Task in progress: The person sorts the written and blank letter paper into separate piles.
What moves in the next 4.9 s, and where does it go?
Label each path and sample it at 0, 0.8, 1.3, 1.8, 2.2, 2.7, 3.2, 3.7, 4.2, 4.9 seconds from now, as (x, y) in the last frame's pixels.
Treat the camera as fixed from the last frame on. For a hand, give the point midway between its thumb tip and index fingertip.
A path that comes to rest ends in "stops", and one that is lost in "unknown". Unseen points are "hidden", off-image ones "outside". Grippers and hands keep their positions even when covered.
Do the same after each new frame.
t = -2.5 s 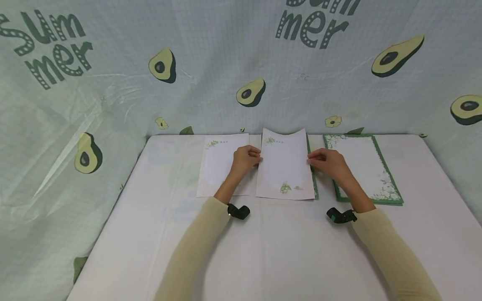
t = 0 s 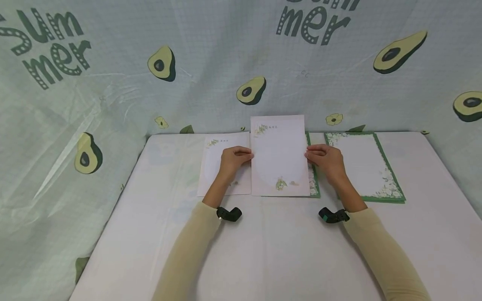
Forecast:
pale pink floral letter paper: (279, 156) (276, 154) (275, 154) (273, 155) (268, 155) (263, 156) (257, 155) (249, 155) (240, 155) (235, 154)
left hand: (250, 154) (246, 153) (245, 153) (243, 153) (238, 154) (234, 155) (228, 156) (218, 158) (210, 157) (205, 154)
right hand: (303, 150) (300, 149) (300, 149) (297, 150) (292, 149) (287, 150) (282, 149) (273, 148) (264, 148) (260, 149)

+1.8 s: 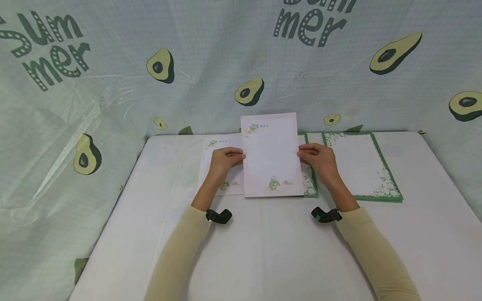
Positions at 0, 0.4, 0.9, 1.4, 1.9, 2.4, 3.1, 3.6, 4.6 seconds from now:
pale pink floral letter paper: (271, 156) (266, 155) (262, 156) (256, 156) (247, 156) (238, 156) (233, 154) (230, 154) (223, 155)
left hand: (241, 154) (236, 154) (232, 156) (227, 157) (217, 159) (209, 157) (204, 155) (201, 152) (195, 152)
right hand: (295, 150) (290, 150) (285, 150) (280, 149) (271, 148) (263, 148) (258, 149) (255, 150) (244, 150)

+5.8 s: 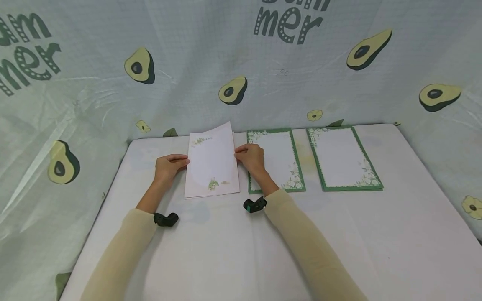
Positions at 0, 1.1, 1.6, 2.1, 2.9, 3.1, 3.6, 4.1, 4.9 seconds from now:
left hand: (185, 158) (182, 160) (204, 158) (232, 154) (244, 158) (244, 158) (246, 157) (248, 155) (249, 154)
right hand: (232, 153) (247, 148) (277, 149) (299, 155) (295, 157) (295, 158) (296, 156) (294, 156) (291, 154)

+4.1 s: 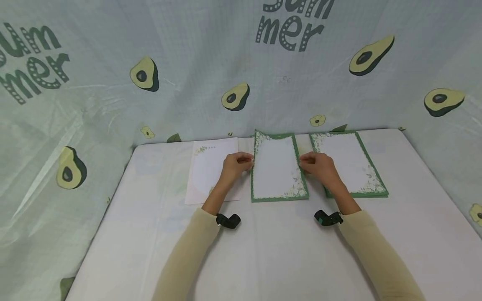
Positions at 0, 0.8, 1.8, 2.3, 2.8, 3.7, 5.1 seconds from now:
green-bordered letter paper: (277, 166) (276, 167) (272, 162) (274, 160) (275, 160) (280, 158) (294, 158)
left hand: (250, 160) (252, 159) (243, 158) (244, 156) (244, 156) (249, 154) (262, 154)
right hand: (297, 161) (294, 159) (293, 157) (298, 154) (297, 153) (304, 151) (317, 152)

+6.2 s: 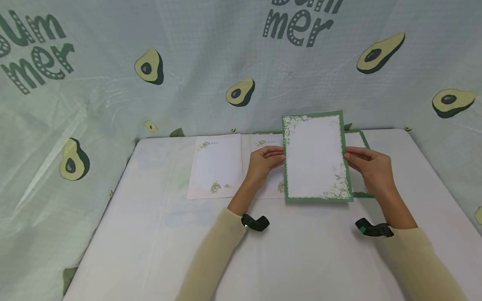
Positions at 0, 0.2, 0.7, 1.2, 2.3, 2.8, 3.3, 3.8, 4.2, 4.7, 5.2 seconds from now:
green-bordered letter paper: (316, 156) (320, 157) (330, 156) (336, 154) (346, 152) (350, 153) (354, 157) (355, 158) (352, 156) (350, 158) (350, 160)
left hand: (280, 153) (284, 153) (293, 151) (299, 151) (310, 152) (315, 150) (321, 155) (325, 154) (321, 152) stops
right hand: (342, 152) (346, 153) (357, 152) (363, 151) (375, 148) (376, 147) (377, 150) (377, 149) (373, 150) (369, 151) (367, 153)

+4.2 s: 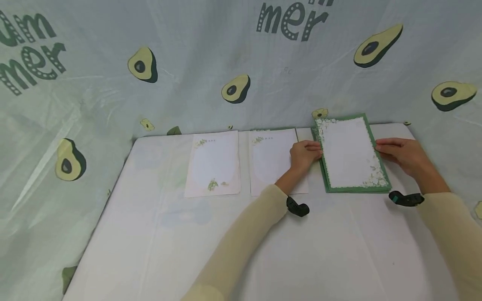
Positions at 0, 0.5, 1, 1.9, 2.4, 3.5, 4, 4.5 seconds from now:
left hand: (318, 148) (317, 150) (316, 151) (313, 148) (291, 144) (250, 152) (243, 154) (246, 156)
right hand: (371, 145) (367, 147) (365, 148) (370, 148) (364, 150) (310, 154) (304, 156) (300, 156)

